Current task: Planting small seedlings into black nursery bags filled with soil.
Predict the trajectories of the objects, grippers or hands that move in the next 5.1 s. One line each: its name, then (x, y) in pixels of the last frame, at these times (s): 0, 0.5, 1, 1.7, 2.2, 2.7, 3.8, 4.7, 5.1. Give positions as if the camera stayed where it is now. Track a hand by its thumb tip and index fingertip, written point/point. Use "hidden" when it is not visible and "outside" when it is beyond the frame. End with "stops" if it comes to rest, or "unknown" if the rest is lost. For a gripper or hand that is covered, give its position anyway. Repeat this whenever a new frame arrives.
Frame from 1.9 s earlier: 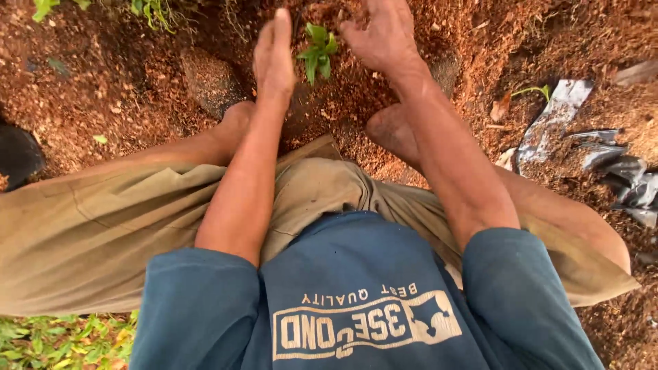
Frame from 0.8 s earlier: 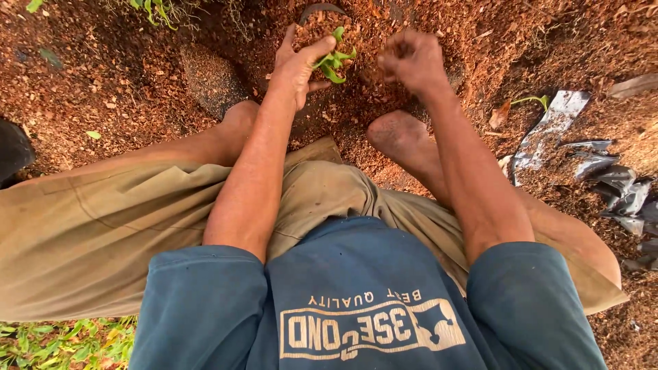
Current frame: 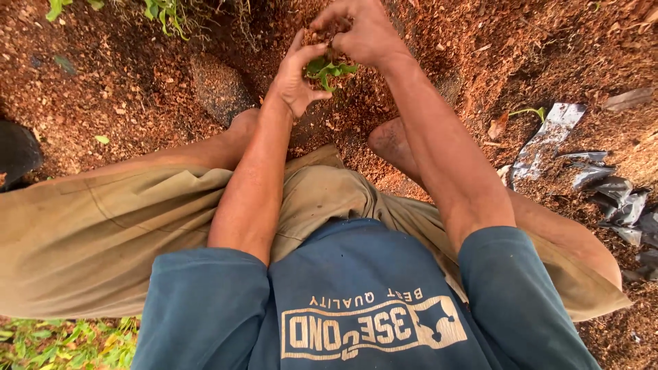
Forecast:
black nursery bag with soil and seedling: (328, 56) (330, 62) (339, 65) (351, 59) outside (4, 37) hidden hidden hidden
open black nursery bag: hidden hidden hidden hidden hidden hidden hidden outside (309, 48)
left hand: (326, 57)/(297, 34) (324, 61)/(300, 53) (331, 63)/(313, 61) (337, 64)/(318, 38) outside outside (1, 150)/(22, 150) outside (298, 36)/outside
right hand: (337, 39)/(323, 22) (328, 43)/(339, 26) (337, 44)/(354, 31) (359, 62)/(378, 47) (390, 15)/(376, 5) (319, 141)/(330, 128) (307, 111)/(316, 107) (342, 13)/(346, 35) (331, 54)/(328, 47)

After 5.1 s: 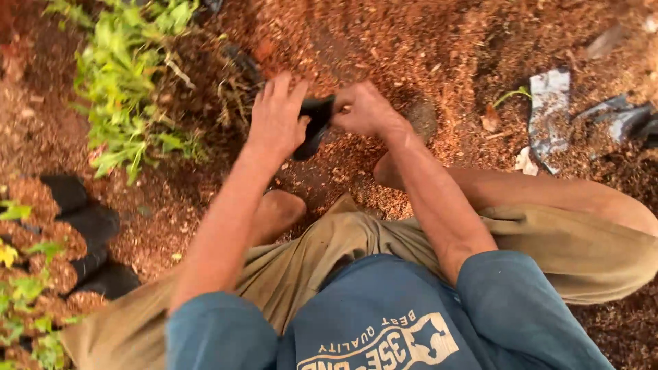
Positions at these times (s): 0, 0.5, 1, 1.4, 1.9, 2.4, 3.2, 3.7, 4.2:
open black nursery bag: (314, 123) (309, 154) (309, 172) (307, 171) (299, 173) (293, 172) (293, 168) (301, 170) (301, 171)
flat folded black nursery bag: (549, 116) (549, 116) (549, 116) (549, 116) (549, 116) (549, 116) (478, 127) (496, 138) (470, 136)
creased black nursery bag: (615, 116) (615, 116) (615, 116) (615, 116) hidden hidden hidden (556, 162) hidden
flat folded black nursery bag: outside outside outside outside (619, 161) (574, 193) (550, 208) stops
left hand: (302, 119)/(301, 84) (291, 132)/(291, 118) (289, 160)/(292, 143) (293, 157)/(294, 142) (287, 154)/(290, 144) (285, 155)/(284, 147) (288, 155)/(285, 147) (296, 153)/(293, 147) (295, 155)/(292, 148)
right hand: (333, 118)/(329, 114) outside outside outside unknown

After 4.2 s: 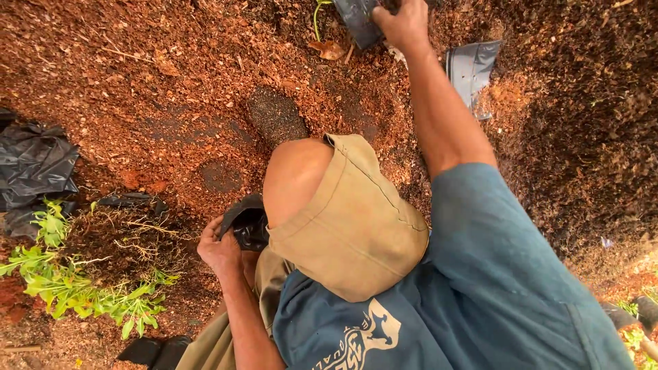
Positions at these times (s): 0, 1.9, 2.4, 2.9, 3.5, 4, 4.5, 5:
open black nursery bag: (247, 222) (244, 217) (239, 215) (230, 217) (232, 219) (252, 218) (248, 213) (244, 219)
flat folded black nursery bag: (359, 21) hidden hidden outside outside (474, 74) (474, 41) (474, 41)
small green sprout: (318, 12) (318, 12) (318, 12) (318, 12) (318, 12) (318, 12) (306, 11) outside

